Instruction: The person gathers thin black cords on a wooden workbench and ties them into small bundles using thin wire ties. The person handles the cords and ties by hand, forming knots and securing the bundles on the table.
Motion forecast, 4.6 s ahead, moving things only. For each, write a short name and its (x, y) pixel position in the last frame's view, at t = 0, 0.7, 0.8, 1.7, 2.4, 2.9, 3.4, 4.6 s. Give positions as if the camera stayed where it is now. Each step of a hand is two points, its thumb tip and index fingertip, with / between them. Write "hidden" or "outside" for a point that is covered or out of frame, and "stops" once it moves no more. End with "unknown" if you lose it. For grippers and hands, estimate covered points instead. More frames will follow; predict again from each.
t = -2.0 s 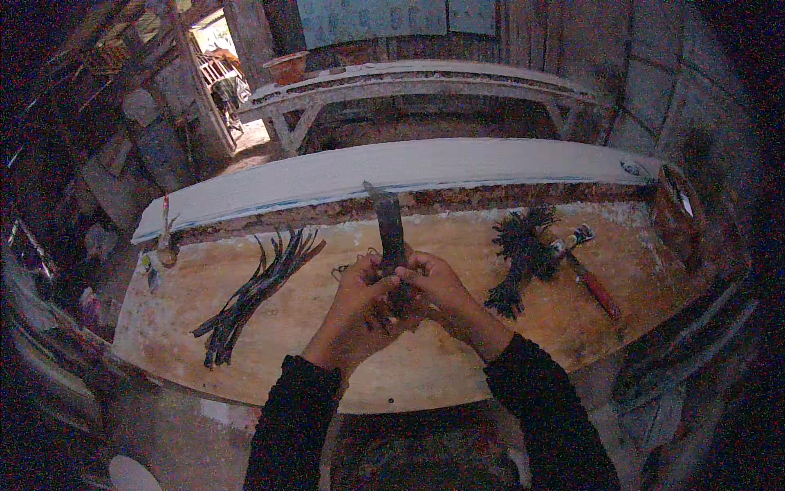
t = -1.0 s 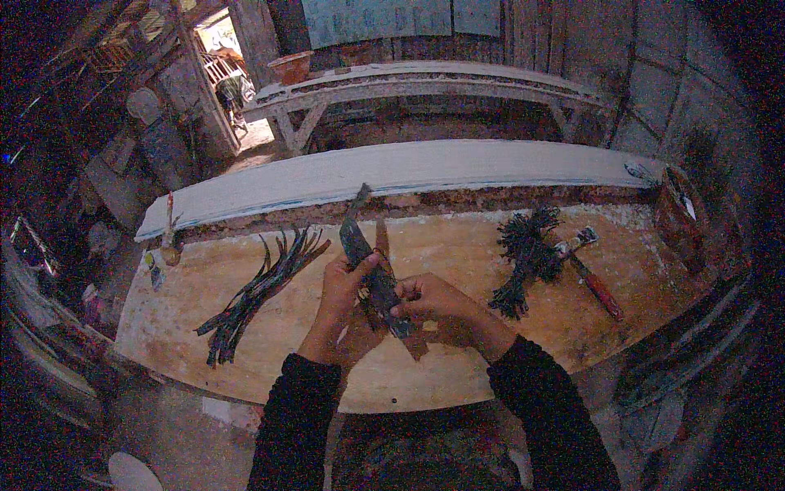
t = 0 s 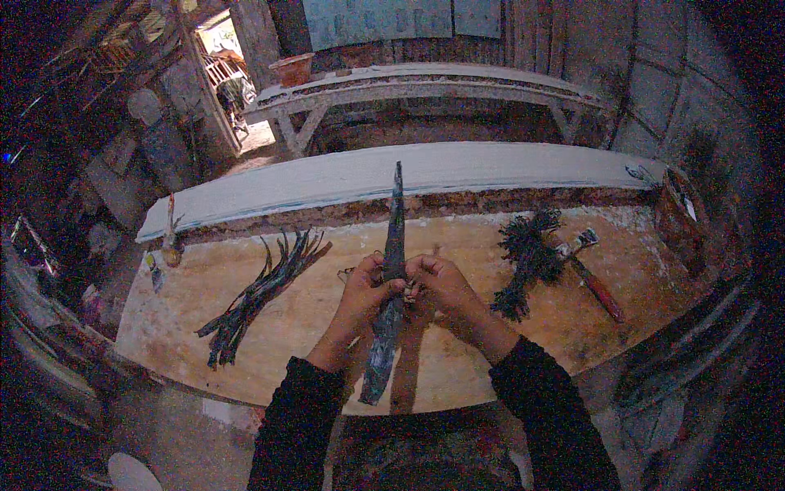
long flat black strip: (392, 285) (399, 276) (400, 276) (403, 280) (400, 278) (410, 309) (374, 304) (407, 288)
left hand: (402, 279)/(396, 265) (402, 278)/(400, 273) (403, 279)/(402, 273) (410, 282)/(412, 274) (403, 279)/(406, 276) (415, 324)/(416, 317) (376, 318)/(378, 314) (410, 285)/(412, 280)
right hand: (406, 268)/(405, 274) (408, 278)/(413, 279) (408, 279)/(413, 280) (408, 285)/(416, 284) (412, 281)/(414, 283) (421, 310)/(424, 301) (449, 267)/(455, 264) (416, 295)/(418, 293)

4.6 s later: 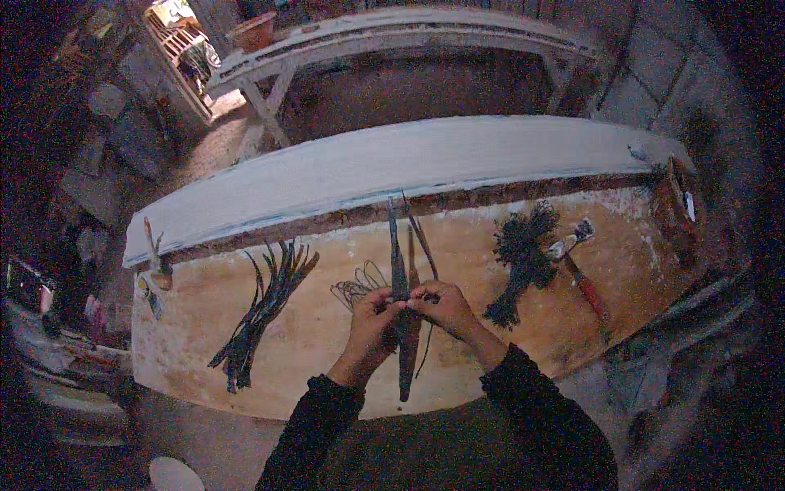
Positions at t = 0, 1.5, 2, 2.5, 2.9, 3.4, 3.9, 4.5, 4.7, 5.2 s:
long flat black strip: (401, 301) (403, 300) (174, 338) (373, 278) (399, 298) (404, 301) (404, 304) (156, 327) (182, 310) (389, 297)
left hand: (404, 301)/(405, 294) (399, 310)/(404, 304) (179, 355)/(186, 338) (372, 285)/(373, 284) (398, 301)/(400, 299) (405, 307)/(402, 308) (407, 315)/(407, 311) (162, 346)/(162, 335) (206, 325)/(209, 314) (383, 305)/(387, 307)
right hand: (409, 305)/(411, 300) (413, 304)/(420, 297) (433, 283)/(440, 278) (428, 273)/(431, 269) (404, 303)/(408, 300) (410, 305)/(414, 297) (413, 304)/(418, 297) (434, 285)/(439, 277) (431, 284)/(438, 277) (462, 250)/(425, 266)

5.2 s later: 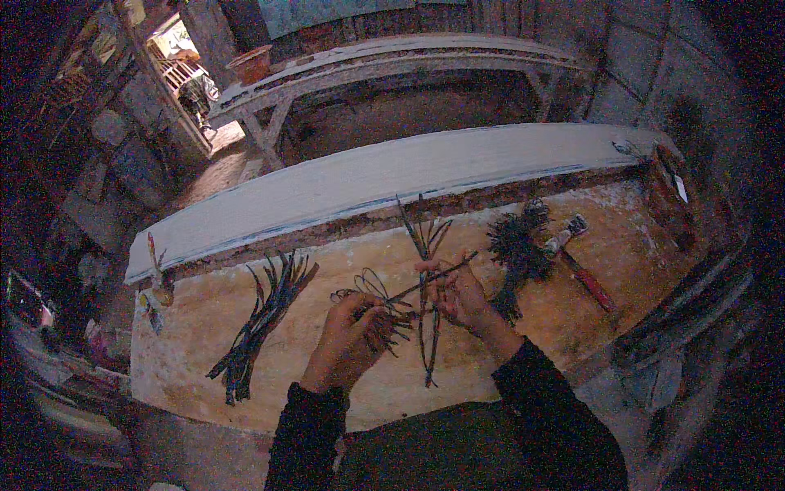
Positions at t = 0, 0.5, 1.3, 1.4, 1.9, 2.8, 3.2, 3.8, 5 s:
long flat black strip: (388, 302) (377, 288) (388, 276) (390, 271) (388, 254) (331, 349) (332, 347) (335, 347) (359, 300)
left hand: (382, 308)/(386, 311) (367, 305)/(360, 302) (326, 303)/(322, 290) (327, 298)/(321, 288) (312, 288)/(312, 285) (388, 303)/(390, 299) (394, 308)/(394, 303) (390, 305)/(392, 303) (313, 281)/(306, 273)
right hand: (458, 251)/(422, 271) (453, 260)/(442, 267) (460, 258)/(459, 255) (466, 258)/(464, 256) (473, 250)/(471, 246) (403, 322)/(402, 316) (408, 315)/(412, 311) stops

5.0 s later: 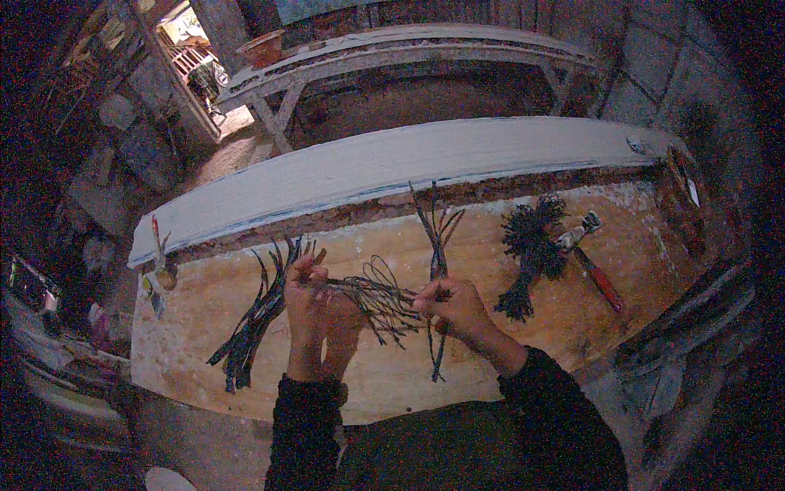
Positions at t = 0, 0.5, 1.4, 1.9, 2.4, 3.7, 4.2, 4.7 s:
long flat black strip: (365, 288) (359, 281) (371, 277) (368, 272) (374, 267) (379, 272) (394, 278) (409, 275)
left hand: (319, 267)/(313, 260) (402, 299)/(404, 298) (387, 293)/(392, 298) (391, 293)/(393, 299) (390, 294)/(397, 299) (391, 295)/(393, 298) (401, 302)/(397, 305) (404, 305)/(400, 308)
right hand: (415, 305)/(422, 302) (412, 301)/(418, 302) (407, 310)/(404, 298) (406, 316)/(404, 304) (406, 320)/(403, 315) (406, 324)/(403, 315) (412, 310)/(412, 304) (410, 323)/(404, 311)

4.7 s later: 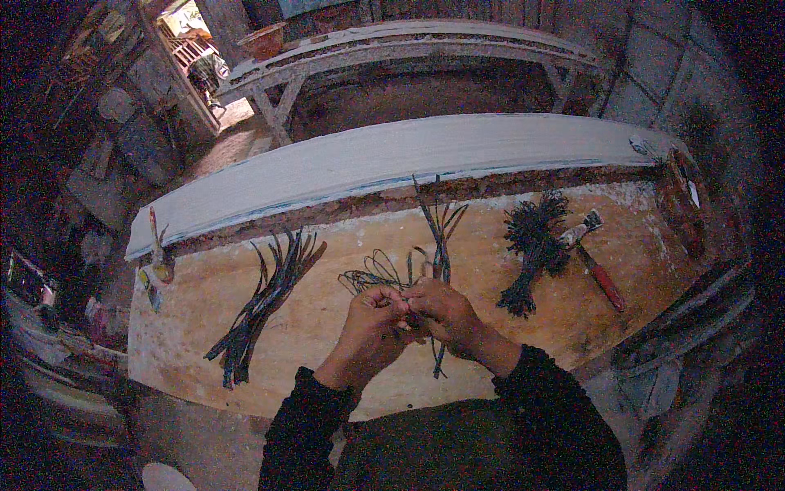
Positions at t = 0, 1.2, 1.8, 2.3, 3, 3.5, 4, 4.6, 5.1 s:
long flat black strip: (411, 270) (410, 308) (415, 319) (408, 308) (405, 307) (406, 307) (404, 312) (422, 319) (424, 321)
left hand: (406, 301)/(402, 304) (403, 312)/(400, 304) (418, 334)/(410, 319) (421, 329)/(412, 311) (404, 314)/(386, 288) (411, 315)/(388, 284) (419, 322)/(387, 282) (406, 307)/(402, 304) (412, 313)/(405, 303)

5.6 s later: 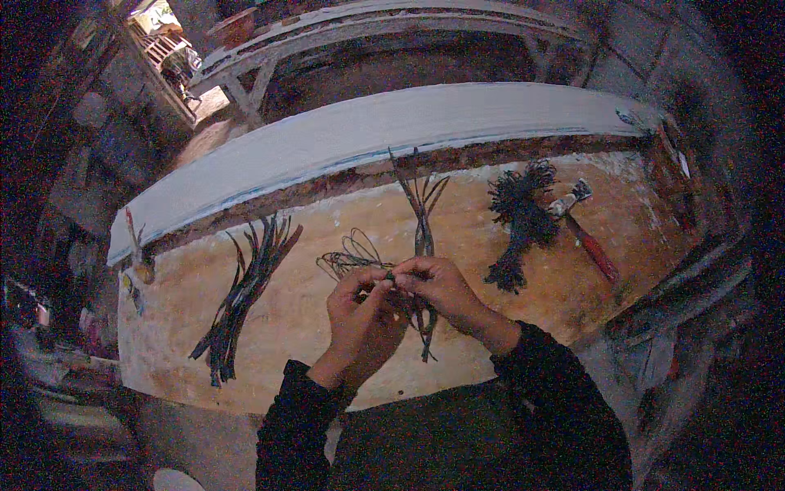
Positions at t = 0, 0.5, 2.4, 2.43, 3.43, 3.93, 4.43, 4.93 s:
long flat black strip: (397, 291) (398, 293) (398, 298) (395, 292) (396, 253) (387, 275) (432, 286) (367, 272)
left hand: (392, 288)/(387, 278) (394, 292)/(388, 281) (387, 295)/(385, 297) (386, 288)/(384, 290) (370, 273)/(366, 266) (379, 277)/(367, 260) (432, 336)/(430, 313) (344, 254)/(337, 252)
right hand: (395, 281)/(392, 278) (397, 284)/(397, 284) (406, 301)/(407, 281) (398, 300)/(400, 279) (439, 243)/(426, 237) (409, 275)/(415, 258) (431, 249)/(421, 240) (401, 296)/(399, 287)

